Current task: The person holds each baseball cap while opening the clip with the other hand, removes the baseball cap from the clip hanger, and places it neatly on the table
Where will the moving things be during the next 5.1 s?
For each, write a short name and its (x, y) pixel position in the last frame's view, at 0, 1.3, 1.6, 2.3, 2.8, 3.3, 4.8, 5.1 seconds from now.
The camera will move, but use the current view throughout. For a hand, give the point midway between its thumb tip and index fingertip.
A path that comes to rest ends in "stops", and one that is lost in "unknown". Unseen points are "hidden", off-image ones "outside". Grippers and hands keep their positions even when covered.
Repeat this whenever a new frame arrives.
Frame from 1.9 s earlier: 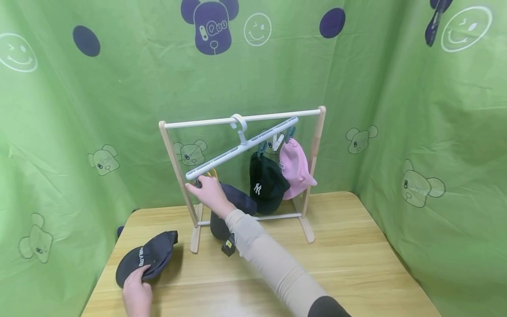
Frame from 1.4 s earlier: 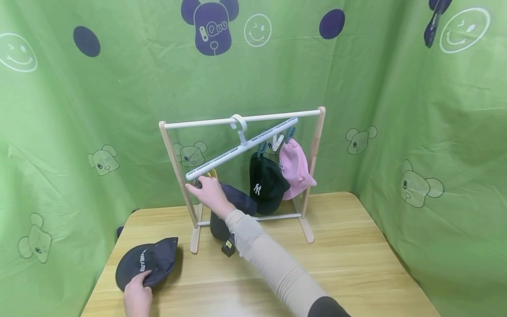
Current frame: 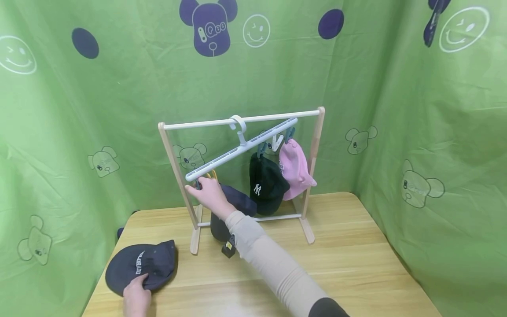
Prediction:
pale blue clip hanger: (242, 148) (241, 149) (241, 149) (239, 149) (239, 150) (238, 150) (232, 148) (232, 148)
left hand: (160, 279) (167, 278) (166, 271) (168, 263) (170, 253) (175, 245) (193, 231) (196, 229)
right hand: (206, 188) (203, 188) (202, 187) (200, 185) (200, 185) (200, 185) (208, 166) (211, 161)

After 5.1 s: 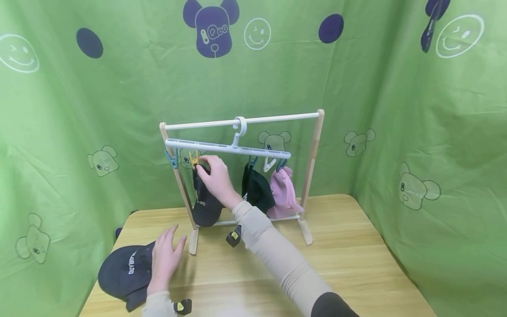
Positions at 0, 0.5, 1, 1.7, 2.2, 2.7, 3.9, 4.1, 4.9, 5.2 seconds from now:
dark grey Colorado baseball cap: (208, 203) (208, 203) (208, 203) (211, 204) (211, 206) (213, 207) (212, 206) (210, 208) (212, 213) (212, 214)
left hand: (195, 229) (202, 222) (208, 217) (213, 207) (215, 198) (216, 193) (210, 193) (208, 195) (211, 198) (212, 199)
right hand: (212, 162) (214, 157) (211, 156) (210, 162) (208, 165) (208, 166) (208, 167) (208, 168) (205, 173) (205, 172)

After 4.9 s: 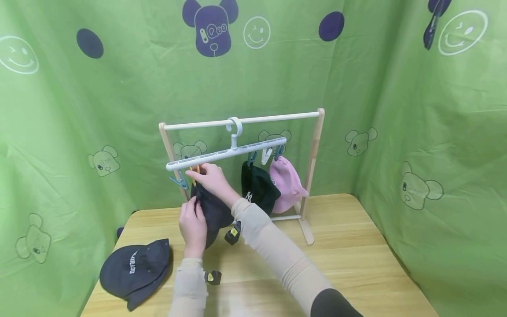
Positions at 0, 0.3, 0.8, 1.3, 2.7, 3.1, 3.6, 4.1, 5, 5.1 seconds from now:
dark grey Colorado baseball cap: (212, 213) (212, 214) (210, 215) (211, 216) (208, 220) (204, 222) (199, 225) (197, 226) (187, 230) (186, 231)
left hand: (211, 198) (212, 199) (210, 200) (210, 201) (209, 206) (205, 208) (199, 210) (196, 211) (188, 216) (187, 216)

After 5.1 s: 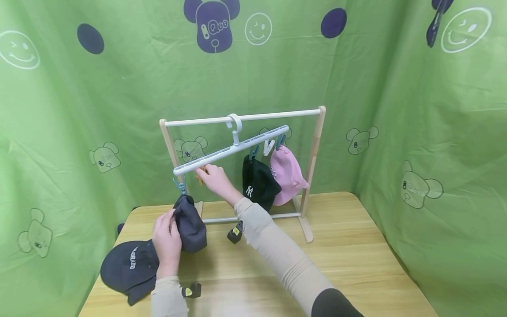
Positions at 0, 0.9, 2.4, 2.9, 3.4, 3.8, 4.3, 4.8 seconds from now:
dark grey Colorado baseball cap: (187, 227) (181, 232) (174, 238) (174, 240) (175, 242) (174, 245) (172, 247) (171, 249)
left hand: (188, 213) (182, 216) (176, 225) (177, 228) (179, 230) (181, 232) (182, 235) (186, 238)

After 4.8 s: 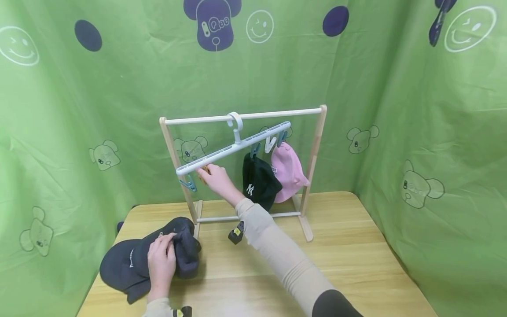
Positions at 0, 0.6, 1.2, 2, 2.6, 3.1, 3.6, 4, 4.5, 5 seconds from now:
dark grey Colorado baseball cap: (173, 247) (171, 249) (171, 249) (172, 251) (172, 253) (173, 254) (174, 255) (176, 256) stops
left hand: (187, 236) (192, 239) (195, 242) (198, 243) (201, 245) (203, 247) (206, 248) (207, 249) (210, 252) (211, 254)

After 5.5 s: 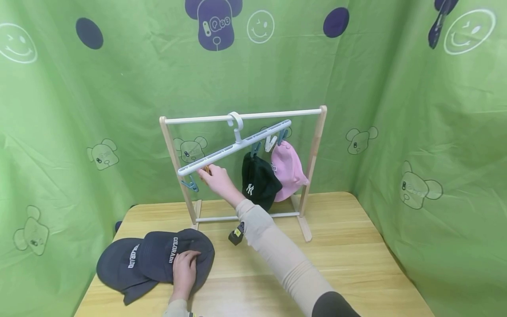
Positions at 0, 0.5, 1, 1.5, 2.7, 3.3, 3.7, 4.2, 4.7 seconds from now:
pale blue clip hanger: (237, 146) (236, 147) (235, 148) (233, 149) (227, 146) stops
left hand: (210, 253) (211, 253) (211, 248) (211, 245) (218, 234) (223, 228) (228, 223) (233, 216) (237, 208)
right hand: (215, 174) (212, 174) (210, 173) (208, 172) (214, 176) (228, 174) (237, 172) (251, 164) (262, 159)

